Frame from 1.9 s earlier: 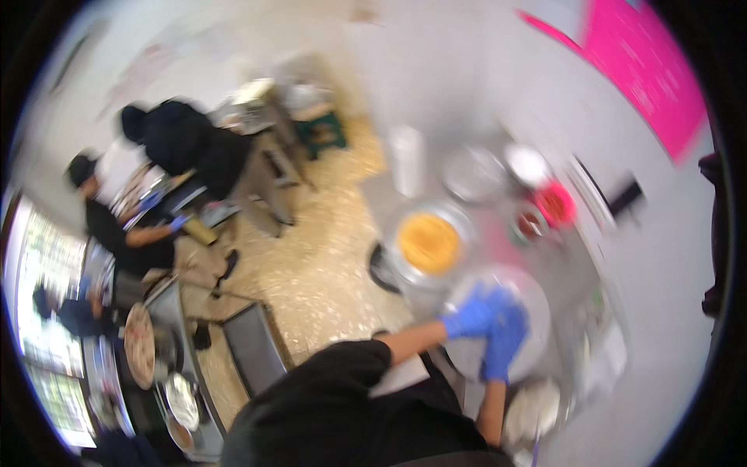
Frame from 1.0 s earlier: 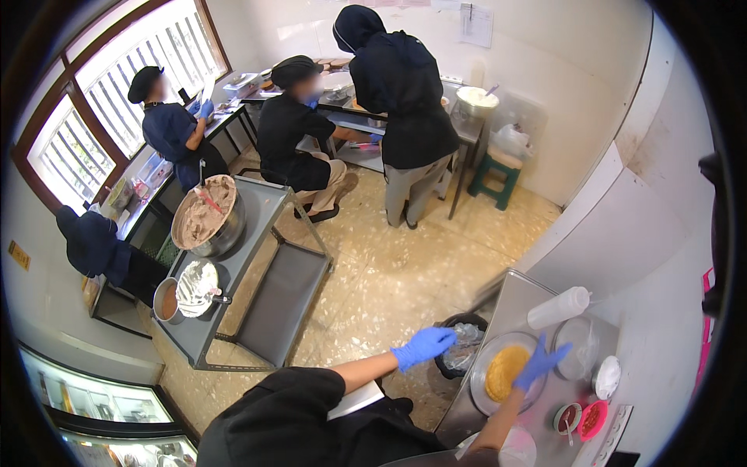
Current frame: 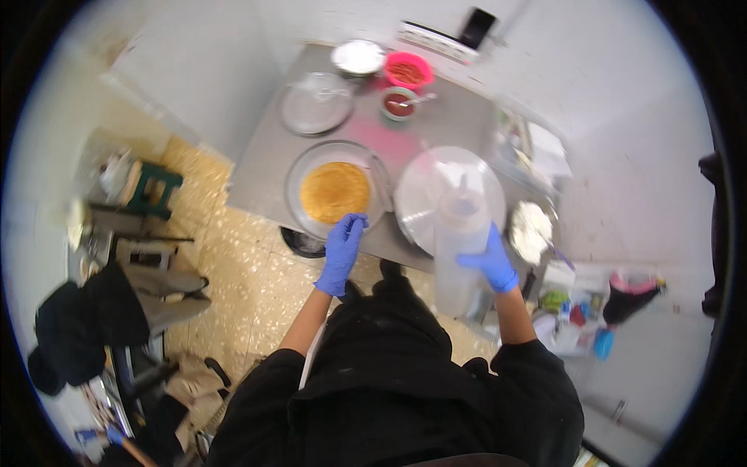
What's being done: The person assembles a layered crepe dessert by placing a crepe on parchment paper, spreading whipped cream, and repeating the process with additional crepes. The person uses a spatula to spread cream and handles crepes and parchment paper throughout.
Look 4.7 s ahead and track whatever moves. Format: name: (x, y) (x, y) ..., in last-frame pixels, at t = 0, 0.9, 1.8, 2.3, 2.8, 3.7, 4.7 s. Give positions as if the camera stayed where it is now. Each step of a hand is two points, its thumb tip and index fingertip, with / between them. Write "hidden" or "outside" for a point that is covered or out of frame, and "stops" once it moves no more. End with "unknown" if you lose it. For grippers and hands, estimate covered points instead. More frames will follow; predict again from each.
translucent squeeze bottle: (461, 248) (471, 297) (403, 244) (238, 168) stops
square white cake board: (309, 360) (313, 333) (315, 374) (334, 378) (327, 379) (442, 189) (443, 200)
left hand: (358, 221)/(364, 219) (406, 232)/(407, 223) (328, 254)/(329, 259) (273, 304)/(279, 304) (251, 287)/(255, 283) (400, 189)/(400, 177) (445, 205)/(441, 179)
right hand: (455, 261)/(465, 207) (481, 256)/(458, 257) (405, 238)/(398, 190) (226, 154)/(237, 128) (298, 296)/(285, 285) (488, 190)/(491, 181) (458, 204)/(461, 181)

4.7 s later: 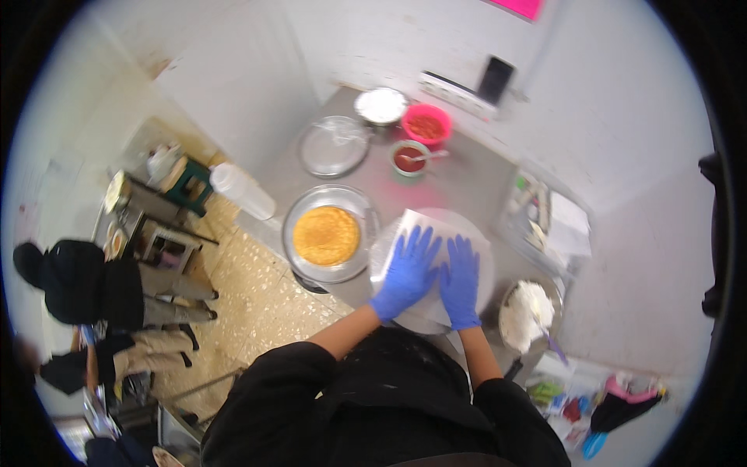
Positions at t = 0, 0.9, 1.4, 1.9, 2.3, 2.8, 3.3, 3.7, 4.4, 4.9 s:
white plastic scraper: (469, 337) (469, 337) (469, 337) (464, 349) (452, 327) (462, 323) (462, 361) (356, 363) outside outside
black-handled icing spatula: (516, 364) (516, 364) (516, 364) (512, 370) (490, 401) (503, 362) (508, 369) (508, 369) hidden hidden
white paper tissue: hidden hidden (561, 291) (561, 291) (561, 291) (561, 291) (557, 283) (398, 345) (222, 458) outside
left hand: (429, 269)/(429, 241) (466, 285)/(469, 256) (447, 265)/(442, 234) (465, 343)/(464, 335) (455, 341)/(446, 312) (462, 344)/(455, 316) (453, 359)/(455, 349) (347, 361)/(340, 338) outside outside
right hand: (445, 271)/(453, 247) (499, 294)/(506, 277) (545, 384)/(549, 378) (504, 382)/(515, 373) (480, 421)/(485, 412) (498, 367)/(507, 357) (564, 284)/(565, 288) (426, 356)/(425, 323) outside/(229, 464) outside

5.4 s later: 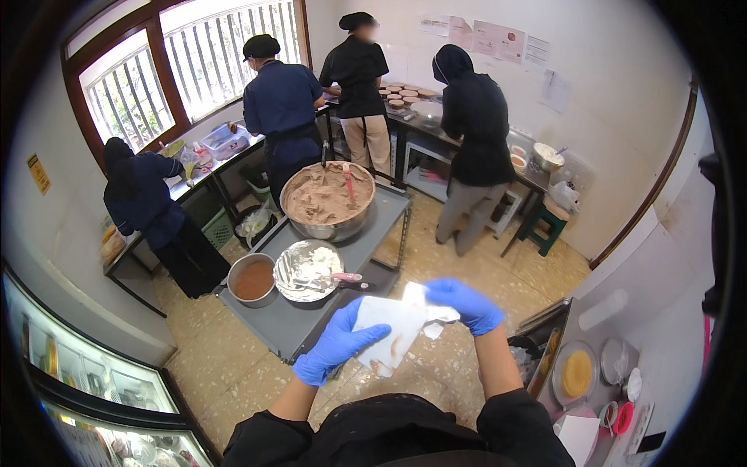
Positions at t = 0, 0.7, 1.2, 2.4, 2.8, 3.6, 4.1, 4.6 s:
white plastic scraper: (388, 332) (375, 330) (326, 289) (349, 300) (351, 309) (341, 304) (342, 302) (352, 303)
white paper tissue: (428, 307) (397, 293) (342, 325) (397, 298) (417, 282) (421, 269) (383, 306) (372, 320)
left hand: (386, 325)/(383, 302) (369, 321)/(365, 295) (316, 288)/(312, 267) (361, 317)/(343, 296) (360, 325)/(345, 305) (364, 321)/(348, 296) (354, 315)/(339, 292) (364, 315)/(370, 273)
right hand: (422, 291)/(411, 292) (402, 288)/(405, 284) (357, 329)/(335, 310) (378, 309)/(377, 298) (405, 286)/(394, 283) (401, 278)/(401, 263) (389, 327)/(375, 306) (381, 333)/(379, 315)

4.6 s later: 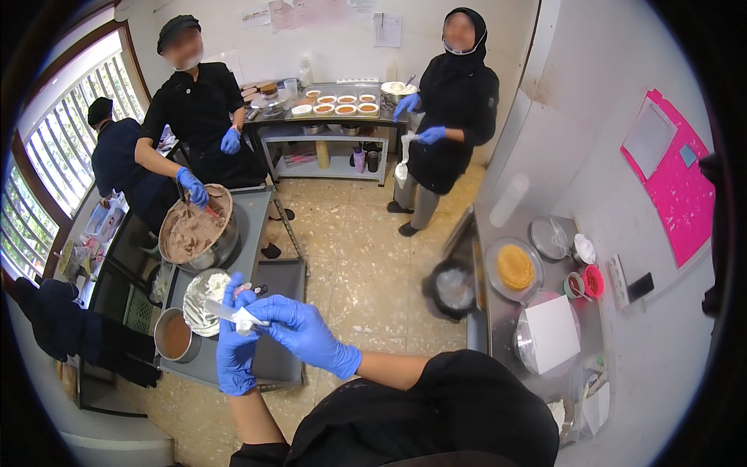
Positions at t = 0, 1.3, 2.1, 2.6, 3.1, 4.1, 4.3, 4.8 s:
white plastic scraper: (229, 313) (230, 341) (299, 348) (374, 308) (421, 257) (513, 388) (517, 389) (527, 388)
black-handled icing spatula: hidden hidden hidden hidden hidden (491, 430) (481, 448) (529, 451)
white paper tissue: (246, 320) (257, 381) (338, 360) hidden hidden hidden hidden hidden
left hand: (239, 318)/(234, 278) (221, 299)/(233, 321) (281, 334)/(295, 353) (354, 312)/(355, 313) (406, 271)/(402, 266) (497, 383)/(498, 377) (494, 385)/(498, 378) (516, 414)/(524, 401)
right hand: (262, 327)/(249, 313) (267, 385)/(254, 384) (345, 357)/(339, 353) (436, 296)/(432, 301) (419, 281)/(413, 278) (478, 456)/(493, 446) outside/(477, 463) (531, 456)/(531, 448)

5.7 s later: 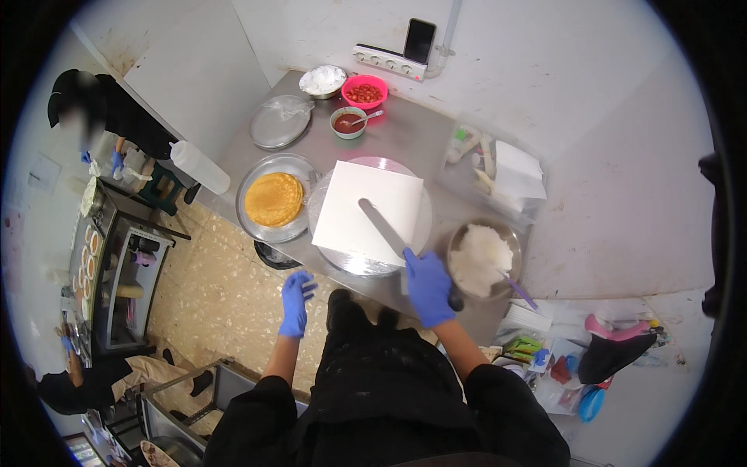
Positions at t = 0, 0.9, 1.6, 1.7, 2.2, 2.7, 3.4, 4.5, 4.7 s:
black-handled icing spatula: (403, 248) (355, 268) (376, 262) (355, 265) (388, 254) (429, 278) (467, 320) (465, 286) (396, 256)
left hand: (302, 274)/(307, 271) (308, 238)/(315, 227) (307, 222)/(318, 211) (307, 221)/(319, 213) (309, 208)/(320, 208) (304, 225)/(314, 222) (296, 219)/(306, 221) (316, 253)/(320, 250) (321, 263)/(322, 254)
right hand: (408, 264)/(407, 252) (365, 291)/(368, 276) (372, 286)/(377, 274) (367, 287)/(372, 275) (385, 282)/(389, 270) (419, 301)/(424, 291) (469, 341)/(468, 340) (475, 304)/(471, 294) (411, 282)/(409, 267)

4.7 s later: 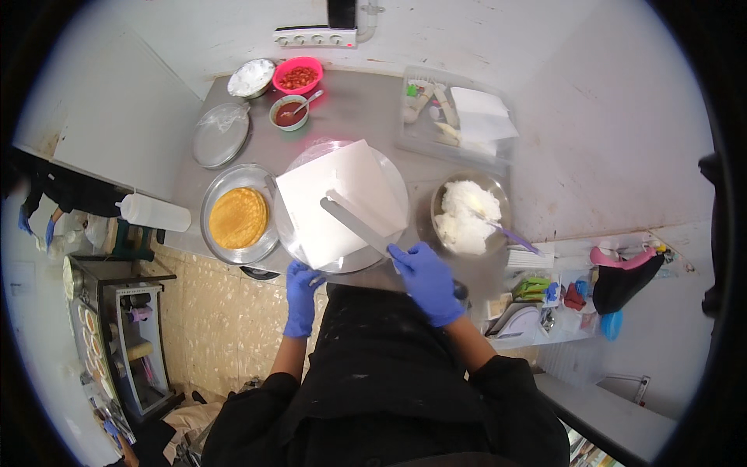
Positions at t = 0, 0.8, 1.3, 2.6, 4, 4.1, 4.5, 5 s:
black-handled icing spatula: (379, 243) (392, 238) (386, 234) (456, 281) hidden hidden hidden hidden
left hand: (305, 270)/(304, 258) (331, 280)/(333, 267) (286, 250)/(287, 241) (415, 290)/(418, 276) (239, 236)/(237, 229) (239, 236)/(236, 228) (235, 222)/(237, 219) (232, 197)/(236, 195)
right hand: (403, 265)/(397, 250) (408, 256)/(398, 240) (409, 253)/(401, 235) (471, 292)/(470, 287) (248, 235)/(250, 228) (248, 231)/(250, 226) (242, 214)/(246, 212) (242, 194)/(253, 193)

